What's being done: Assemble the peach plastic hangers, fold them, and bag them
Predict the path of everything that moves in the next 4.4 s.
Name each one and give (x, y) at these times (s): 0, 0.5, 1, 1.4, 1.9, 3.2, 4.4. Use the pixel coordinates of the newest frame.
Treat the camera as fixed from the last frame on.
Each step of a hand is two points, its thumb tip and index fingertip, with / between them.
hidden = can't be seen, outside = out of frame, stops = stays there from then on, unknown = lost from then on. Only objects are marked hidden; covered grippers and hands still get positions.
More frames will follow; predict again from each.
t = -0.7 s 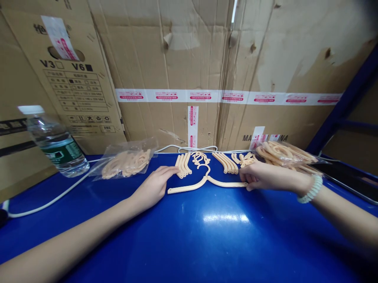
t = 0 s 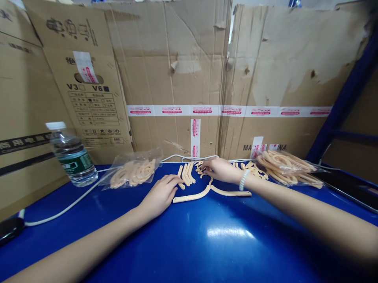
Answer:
peach plastic hanger arm: (180, 173) (177, 175) (186, 181) (200, 196) (183, 201) (186, 204) (187, 193)
peach plastic hanger hook: hidden hidden (218, 164) (215, 186) (226, 182) (220, 191) (207, 190)
left hand: (175, 186)/(185, 184) (177, 186)/(183, 189) (192, 191)/(198, 198) (205, 212)/(199, 187) (201, 206)/(193, 208) (206, 212)/(198, 208) (209, 213)/(197, 200)
right hand: (204, 172)/(203, 171) (193, 169)/(192, 165) (220, 158)/(220, 164) (218, 181)/(217, 181) (211, 196)/(215, 191) (206, 209)/(213, 207) (226, 174)/(224, 178)

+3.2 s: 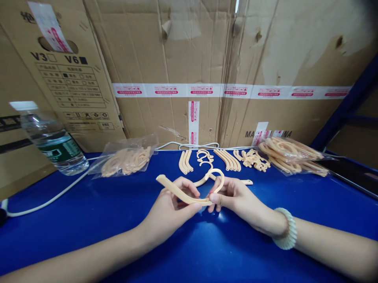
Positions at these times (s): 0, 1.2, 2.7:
peach plastic hanger arm: (181, 194) (183, 183) (183, 184)
peach plastic hanger hook: (219, 181) (205, 179) (195, 186)
peach plastic hanger arm: (223, 159) (224, 157) (217, 177)
left hand: (203, 204)/(194, 199) (206, 204)/(194, 190) (204, 210)/(197, 192)
right hand: (203, 201)/(211, 198) (226, 162)/(224, 167) (206, 202)/(203, 185)

